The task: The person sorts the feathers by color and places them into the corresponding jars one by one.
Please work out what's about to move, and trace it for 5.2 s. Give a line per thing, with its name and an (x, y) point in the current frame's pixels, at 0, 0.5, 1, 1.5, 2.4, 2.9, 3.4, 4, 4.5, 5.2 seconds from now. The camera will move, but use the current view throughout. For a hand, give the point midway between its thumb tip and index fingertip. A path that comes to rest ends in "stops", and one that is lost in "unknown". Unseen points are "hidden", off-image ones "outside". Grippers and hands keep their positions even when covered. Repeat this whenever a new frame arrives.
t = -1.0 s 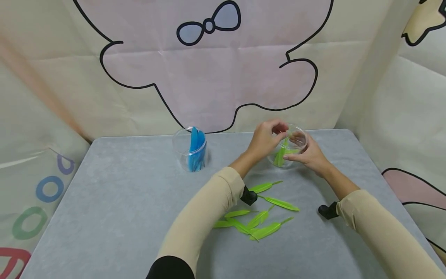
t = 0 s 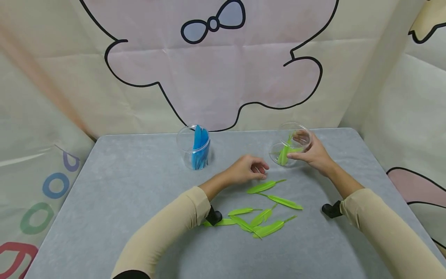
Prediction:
green feather: (264, 186) (264, 186) (264, 186) (267, 187) (267, 177) (278, 154) (290, 131) (296, 117) (295, 124) (295, 128)
left hand: (271, 174) (263, 183) (265, 183) (267, 186) (269, 175) (278, 154) (290, 133) (298, 121) (296, 129) (295, 132)

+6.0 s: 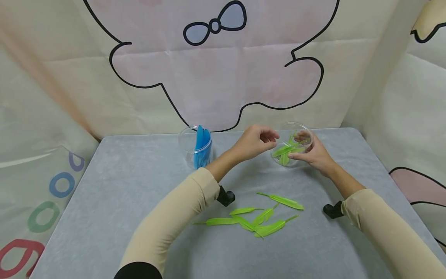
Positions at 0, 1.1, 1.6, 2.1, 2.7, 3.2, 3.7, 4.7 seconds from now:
green feather: (219, 222) (219, 222) (219, 222) (223, 221) (223, 220) (224, 221) (227, 214) (255, 164)
left hand: (281, 143) (235, 202) (225, 218) (224, 221) (224, 220) (225, 220) (225, 219) (258, 169)

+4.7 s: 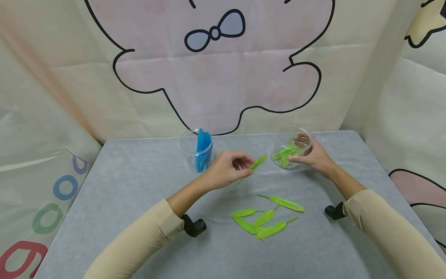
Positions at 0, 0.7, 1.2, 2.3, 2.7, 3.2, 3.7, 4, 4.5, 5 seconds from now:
green feather: (254, 166) (285, 132) (293, 122) (294, 140) (297, 144) stops
left hand: (257, 171) (287, 137) (296, 125) (300, 130) (298, 133) (279, 155) (263, 188) (255, 201) (252, 211) (252, 211)

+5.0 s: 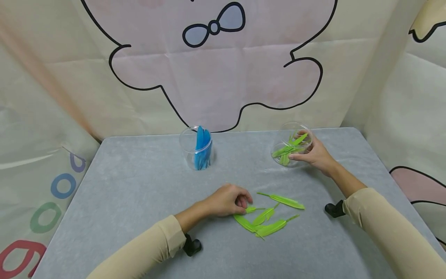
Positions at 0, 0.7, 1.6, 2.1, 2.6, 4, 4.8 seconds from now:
small green feather: (249, 209) (253, 206) (272, 160) (285, 142) (290, 129) (295, 132) (289, 147)
left hand: (252, 210) (255, 205) (273, 163) (286, 144) (294, 128) (298, 134) (286, 157)

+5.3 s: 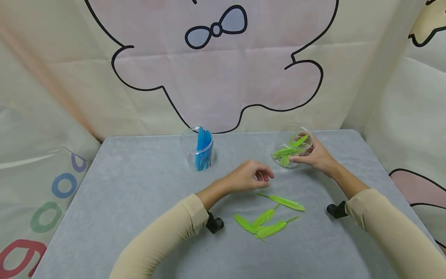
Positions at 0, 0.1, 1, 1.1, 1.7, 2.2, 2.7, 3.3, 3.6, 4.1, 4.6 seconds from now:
long green feather: (285, 202) (285, 202) (285, 203) (285, 203) (285, 201) (286, 193) (289, 169) (293, 135) (296, 126) (304, 114) (307, 118)
left hand: (275, 183) (274, 185) (269, 195) (270, 196) (270, 196) (271, 192) (275, 179) (285, 154) (291, 143) (301, 130) (301, 130)

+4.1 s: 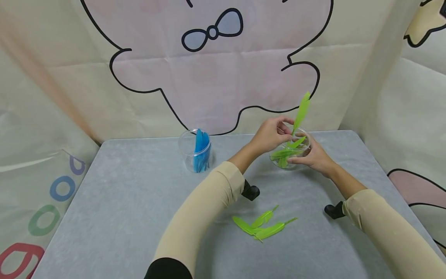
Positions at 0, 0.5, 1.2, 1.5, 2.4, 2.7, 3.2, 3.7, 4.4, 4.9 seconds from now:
long green feather: (301, 115) (304, 119) (304, 135) (292, 148) stops
left hand: (298, 131) (298, 131) (296, 135) (296, 135) (257, 189) (248, 203) (243, 216) (244, 220) (245, 218) (246, 215)

